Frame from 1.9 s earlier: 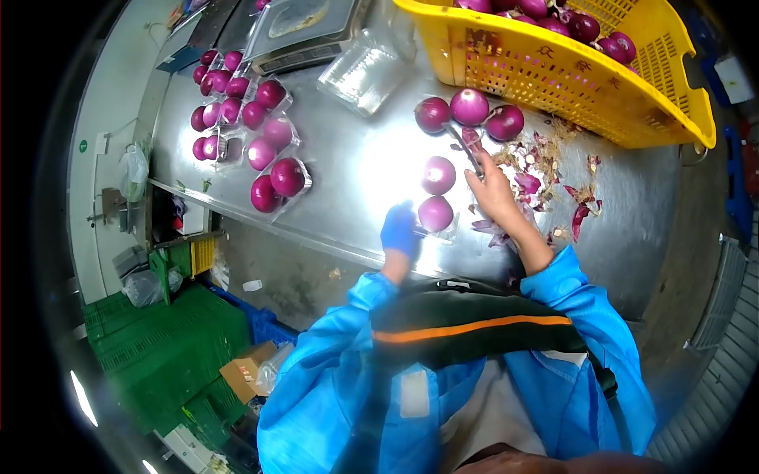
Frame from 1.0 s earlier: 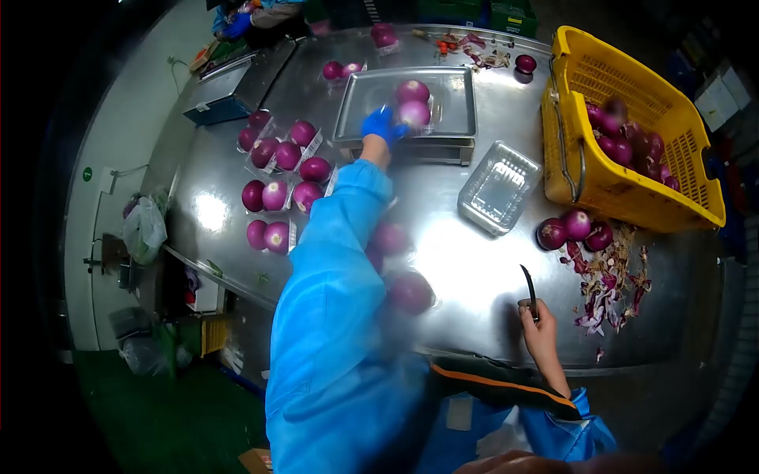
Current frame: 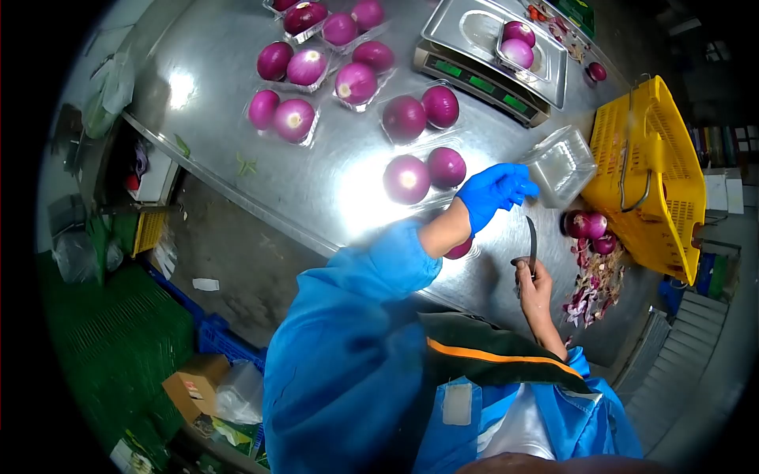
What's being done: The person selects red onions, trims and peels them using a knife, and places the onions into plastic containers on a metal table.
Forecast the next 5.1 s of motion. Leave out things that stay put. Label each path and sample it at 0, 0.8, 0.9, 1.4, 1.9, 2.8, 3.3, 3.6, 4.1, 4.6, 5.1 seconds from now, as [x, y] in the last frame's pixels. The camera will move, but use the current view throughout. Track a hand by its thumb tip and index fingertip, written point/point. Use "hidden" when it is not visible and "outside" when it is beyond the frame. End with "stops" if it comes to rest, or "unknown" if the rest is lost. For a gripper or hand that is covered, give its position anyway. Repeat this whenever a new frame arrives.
curved paring knife: [533, 246] [542, 259] [543, 259] [550, 262] [574, 267] [611, 288] hidden hidden hidden [684, 297] [643, 308]
pale peeled red onion: [516, 55] [516, 55] [516, 55] [515, 49] [604, 216] [561, 209] stops
large dark red onion: hidden hidden hidden [624, 187] [624, 187] [624, 187] [624, 187] [622, 203] [648, 196] [627, 253] [586, 264]
left hand: [516, 183]/[529, 174] [501, 48]/[487, 26] [497, 53]/[484, 38] [532, 67]/[518, 40] [614, 232]/[629, 207] [701, 224]/[704, 222] [669, 202]/[676, 203] [661, 217]/[667, 223] [679, 232]/[687, 217] [696, 280]/[680, 276] [650, 316]/[645, 282]
right hand: [520, 261]/[514, 266] [532, 267]/[524, 271] [534, 268]/[526, 273] [549, 268]/[539, 272] [572, 276]/[562, 279] [612, 292]/[607, 293] [613, 287]/[609, 289] [610, 284]/[606, 281] [617, 288]/[614, 288] [683, 308]/[680, 284] [639, 317]/[634, 305]

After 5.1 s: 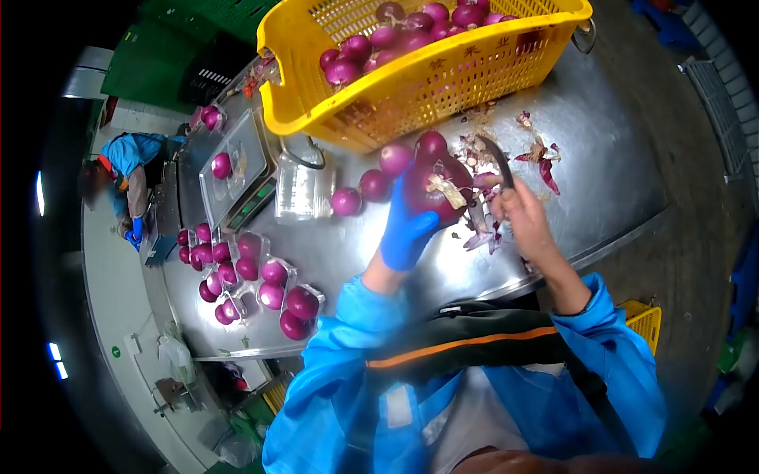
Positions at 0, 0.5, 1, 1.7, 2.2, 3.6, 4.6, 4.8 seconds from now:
curved paring knife: [503, 168] [479, 231] [482, 227] [488, 188] [495, 193] [482, 231] [492, 186] [478, 197]
large dark red onion: [436, 190] [422, 214] [427, 220] [434, 214] [446, 227] [435, 230] [437, 225] [445, 224]
left hand: [437, 215]/[432, 162] [415, 221]/[431, 197] [418, 213]/[433, 198] [440, 208]/[447, 188] [449, 222]/[458, 201] [430, 210]/[452, 207] [447, 217]/[452, 203] [450, 206]/[457, 194]
right hand: [501, 191]/[485, 183] [500, 235]/[500, 220] [508, 225]/[503, 209] [483, 204]/[481, 186] [488, 198]/[500, 195] [510, 227]/[503, 209] [491, 201]/[486, 187] [478, 211]/[475, 189]

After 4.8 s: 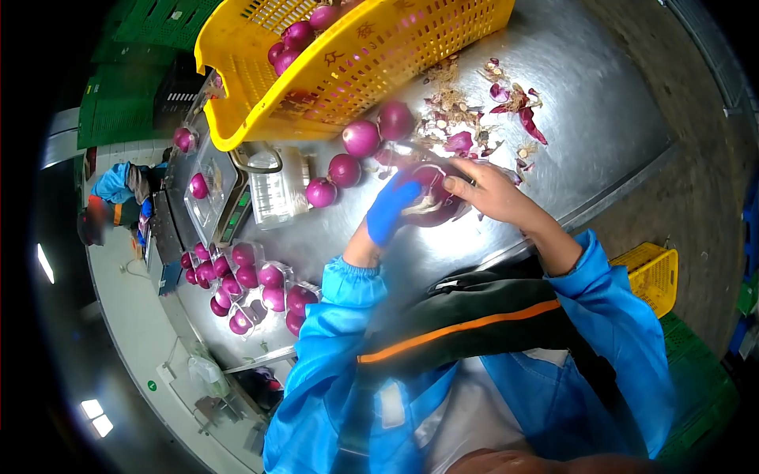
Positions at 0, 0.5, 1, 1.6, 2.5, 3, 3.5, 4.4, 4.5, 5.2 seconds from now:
curved paring knife: [446, 165] [455, 184] [461, 176] [481, 130] [485, 152] [472, 180] [485, 133] [483, 147] [475, 162] [463, 173]
large dark red onion: [429, 194] [410, 173] [411, 171] [416, 181] [441, 196] [424, 182] [443, 198] [437, 196] [426, 186] [420, 181]
left hand: [413, 183]/[424, 166] [407, 173]/[407, 150] [416, 175]/[389, 156] [425, 180]/[398, 161] [446, 210]/[427, 167] [428, 193]/[415, 154] [446, 212]/[434, 167] [439, 202]/[430, 165] [428, 192]/[423, 158] [422, 187]/[407, 151]
right hand: [447, 181]/[443, 156] [477, 192]/[470, 167] [478, 188]/[474, 156] [470, 158]/[459, 160] [479, 158]/[488, 148] [495, 186]/[490, 167] [486, 155]/[476, 156] [482, 154]/[487, 143] [479, 175]/[483, 154] [480, 184]/[476, 161]

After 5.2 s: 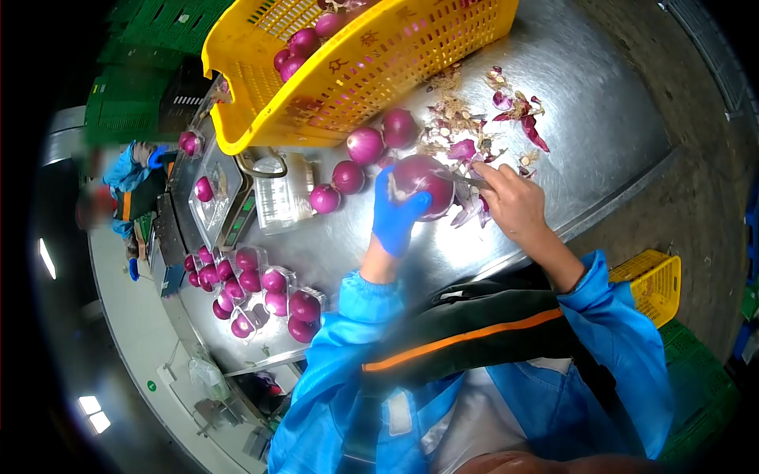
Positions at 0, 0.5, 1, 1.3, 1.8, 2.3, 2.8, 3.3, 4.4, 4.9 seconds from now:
curved paring knife: [465, 180] [460, 148] [470, 170] [454, 197] [460, 186] [456, 195] [467, 154] [456, 200] [432, 205] [458, 152]
large dark red onion: [422, 187] [430, 197] [421, 196] [409, 192] [423, 198] [438, 206] [435, 213] [411, 190] [433, 199] [444, 200]
left hand: [425, 194]/[410, 158] [433, 204]/[420, 171] [418, 200]/[415, 168] [403, 192]/[405, 162] [423, 204]/[406, 166] [433, 212]/[425, 174] [437, 220]/[431, 179] [405, 199]/[397, 162] [434, 211]/[419, 169] [434, 205]/[424, 166]
right hand: [481, 191]/[478, 168] [467, 171]/[460, 166] [471, 180]/[474, 170] [484, 200]/[474, 175] [476, 192]/[472, 169] [459, 201]/[452, 177] [465, 179]/[465, 167] [480, 207]/[475, 186] [464, 191]/[460, 174] [465, 177]/[465, 164]

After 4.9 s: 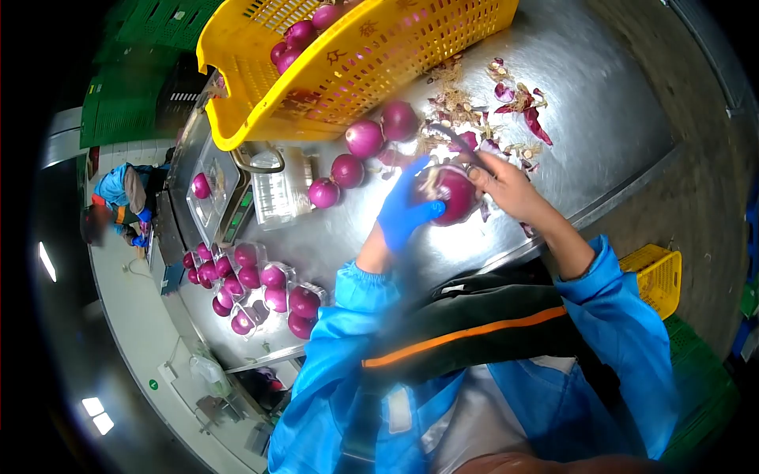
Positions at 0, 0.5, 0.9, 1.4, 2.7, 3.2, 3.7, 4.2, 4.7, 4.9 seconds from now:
curved paring knife: [460, 145] [458, 183] [462, 187] [476, 164] [452, 197] [463, 173] [460, 151] [464, 164] [457, 159] [445, 173]
large dark red onion: [446, 194] [412, 187] [417, 191] [432, 198] [409, 192] [417, 190] [426, 186] [436, 195] [438, 198] [433, 201]
left hand: [436, 200]/[425, 159] [409, 189]/[412, 157] [406, 191]/[414, 162] [423, 197]/[434, 171] [396, 199]/[396, 165] [422, 199]/[397, 164] [414, 189]/[416, 158] [426, 200]/[420, 167] [423, 200]/[428, 165] [439, 203]/[417, 172]
right hand: [468, 171]/[467, 157] [480, 194]/[477, 175] [493, 191]/[484, 172] [490, 179]/[486, 159] [482, 207]/[473, 186] [477, 188]/[477, 173] [454, 185]/[454, 161] [474, 185]/[472, 165] [456, 196]/[460, 167] [448, 206]/[450, 176]

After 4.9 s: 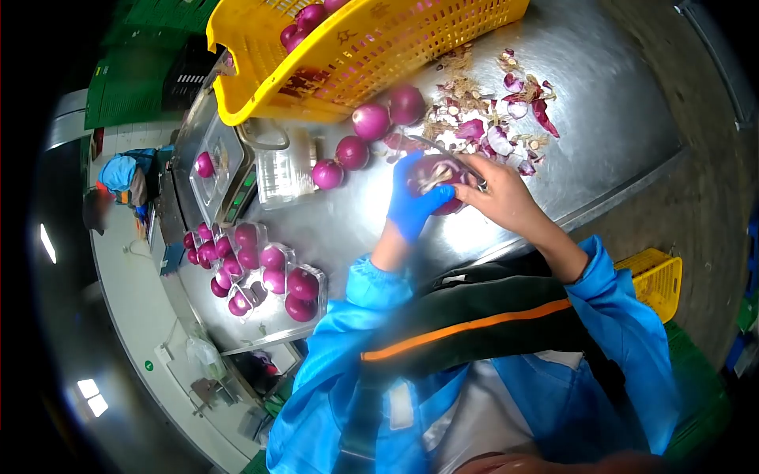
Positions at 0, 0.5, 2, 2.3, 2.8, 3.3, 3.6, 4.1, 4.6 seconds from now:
curved paring knife: [451, 156] [456, 163] [479, 137] [451, 151] [422, 174] [449, 171] [424, 187] [443, 165] [456, 152]
large dark red onion: [438, 184] [428, 186] [432, 203] [430, 193] [421, 188] [420, 196] [419, 205] [435, 225] [428, 205]
left hand: [444, 186]/[422, 155] [410, 172]/[414, 150] [411, 178]/[421, 170] [414, 176]/[424, 163] [421, 183]/[415, 163] [422, 195]/[412, 166] [424, 206]/[403, 169] [441, 231]/[410, 175] [417, 203]/[424, 174]
right hand: [452, 189]/[456, 160] [477, 173]/[476, 162] [476, 159]/[474, 161] [442, 187]/[445, 164] [445, 183]/[444, 161] [444, 184]/[451, 153] [444, 192]/[436, 170] [452, 172]/[448, 164] [454, 181]/[453, 173]

